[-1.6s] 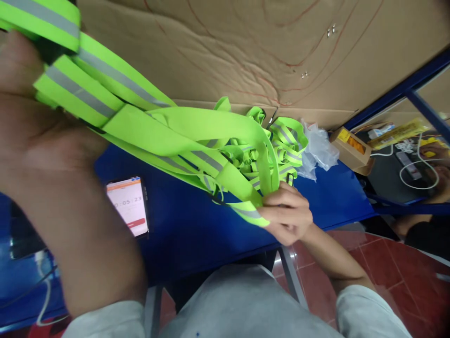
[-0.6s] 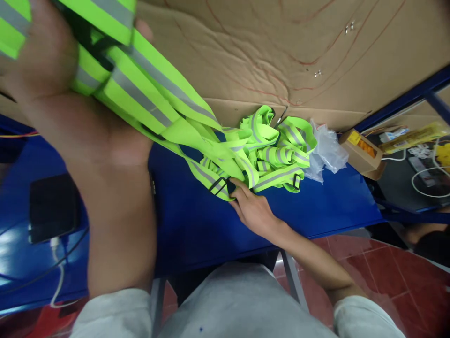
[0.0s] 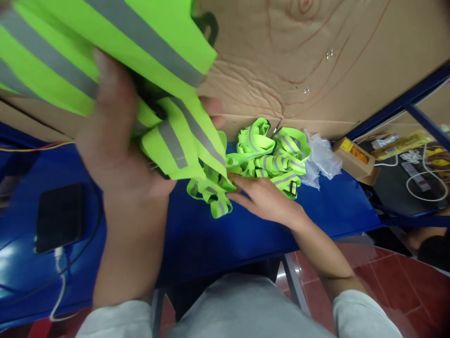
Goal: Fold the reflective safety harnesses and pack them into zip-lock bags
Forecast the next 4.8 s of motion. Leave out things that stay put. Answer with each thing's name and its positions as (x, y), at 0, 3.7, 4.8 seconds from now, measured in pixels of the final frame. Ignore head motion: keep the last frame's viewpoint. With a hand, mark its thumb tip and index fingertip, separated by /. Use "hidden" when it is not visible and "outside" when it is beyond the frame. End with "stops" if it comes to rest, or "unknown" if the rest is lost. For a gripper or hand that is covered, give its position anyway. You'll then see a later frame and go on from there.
neon green reflective harness: (165, 103) (229, 169) (251, 142)
left hand: (132, 6)/(203, 57) (238, 119)/(249, 119) (246, 129)/(247, 116)
right hand: (231, 199)/(224, 174) (248, 151)/(217, 138) (248, 159)/(236, 143)

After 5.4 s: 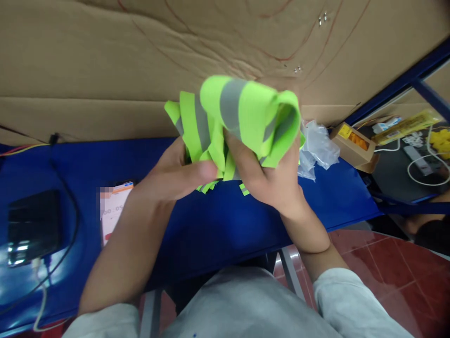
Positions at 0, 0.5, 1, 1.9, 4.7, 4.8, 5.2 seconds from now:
neon green reflective harness: (232, 127) (248, 128) (213, 117) (177, 93) (233, 150) (244, 156) (335, 140)
right hand: (230, 140)/(223, 119) (238, 104)/(238, 95) unknown

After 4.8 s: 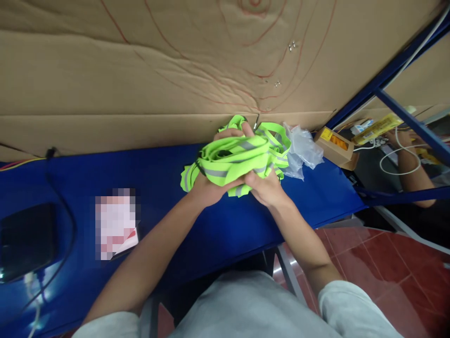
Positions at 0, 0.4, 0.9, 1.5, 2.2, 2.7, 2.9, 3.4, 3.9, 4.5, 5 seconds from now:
neon green reflective harness: (233, 158) (313, 142) (319, 122) (272, 250) (248, 222) (250, 224) (249, 232) (250, 233) (242, 234) (235, 230) (234, 234)
clear zip-lock bag: hidden hidden hidden (215, 227) (209, 235) (211, 234) (215, 242) (214, 240) (208, 238) (200, 234) (202, 234)
right hand: (240, 178)/(232, 139) (305, 147)/(302, 136) (314, 126)/(314, 116) (287, 260)/(257, 236) (241, 221)/(241, 205) (238, 221)/(245, 217) (237, 229)/(246, 226) (235, 231)/(238, 222) (245, 219)/(237, 215) (235, 228)/(233, 220) (231, 234)/(237, 227)

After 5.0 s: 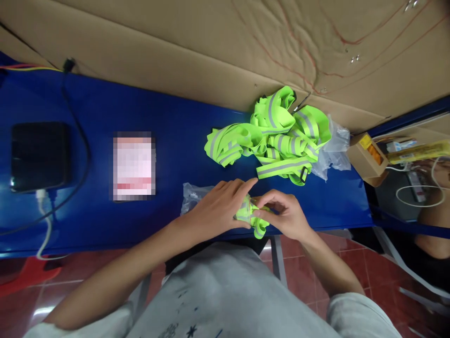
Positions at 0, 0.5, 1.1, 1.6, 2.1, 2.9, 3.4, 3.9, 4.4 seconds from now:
neon green reflective harness: (252, 213) (242, 202) (228, 195) (243, 205) (235, 212) (243, 184) (235, 183) (236, 181) (236, 188)
clear zip-lock bag: (219, 203) (220, 199) (217, 192) (244, 206) (235, 208) (242, 182) (235, 180) (236, 179) (237, 185)
left hand: (252, 223)/(259, 183) (248, 220)/(241, 178) (248, 207)/(259, 189) (282, 213)/(279, 189) (240, 198)/(237, 195) (241, 166)/(246, 170) (229, 158)/(231, 172) (227, 161)/(231, 168) (230, 165)/(234, 173)
right hand: (253, 212)/(258, 207) (255, 209)/(252, 194) (255, 211)/(265, 180) (270, 206)/(273, 182) (264, 200)/(262, 199) (262, 178)/(264, 167) (261, 176)/(267, 180) (258, 176)/(259, 177) (258, 180)/(260, 179)

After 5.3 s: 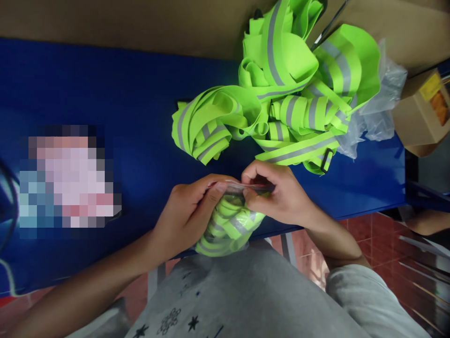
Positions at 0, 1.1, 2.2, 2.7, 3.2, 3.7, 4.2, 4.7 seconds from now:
neon green reflective harness: (229, 225) (234, 223) (383, 129) hidden hidden hidden hidden hidden
clear zip-lock bag: (229, 220) (233, 219) (385, 129) (436, 143) stops
neon green reflective harness: (209, 122) (209, 122) (203, 120) (173, 103) (216, 28) hidden (265, 54) hidden
left hand: (225, 183)/(238, 185) (228, 183)/(233, 183) (205, 149)/(184, 101) unknown
right hand: (246, 193)/(249, 192) (239, 188)/(242, 189) outside/(420, 145) unknown

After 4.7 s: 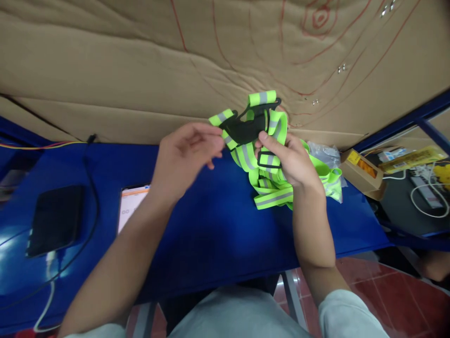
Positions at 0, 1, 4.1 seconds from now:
neon green reflective harness: (253, 136) (248, 173) (259, 235)
left hand: (218, 131)/(222, 136) (234, 162)/(233, 159) (226, 210)/(235, 207)
right hand: (257, 133)/(256, 149) (267, 152)/(269, 130) (320, 204)/(308, 186)

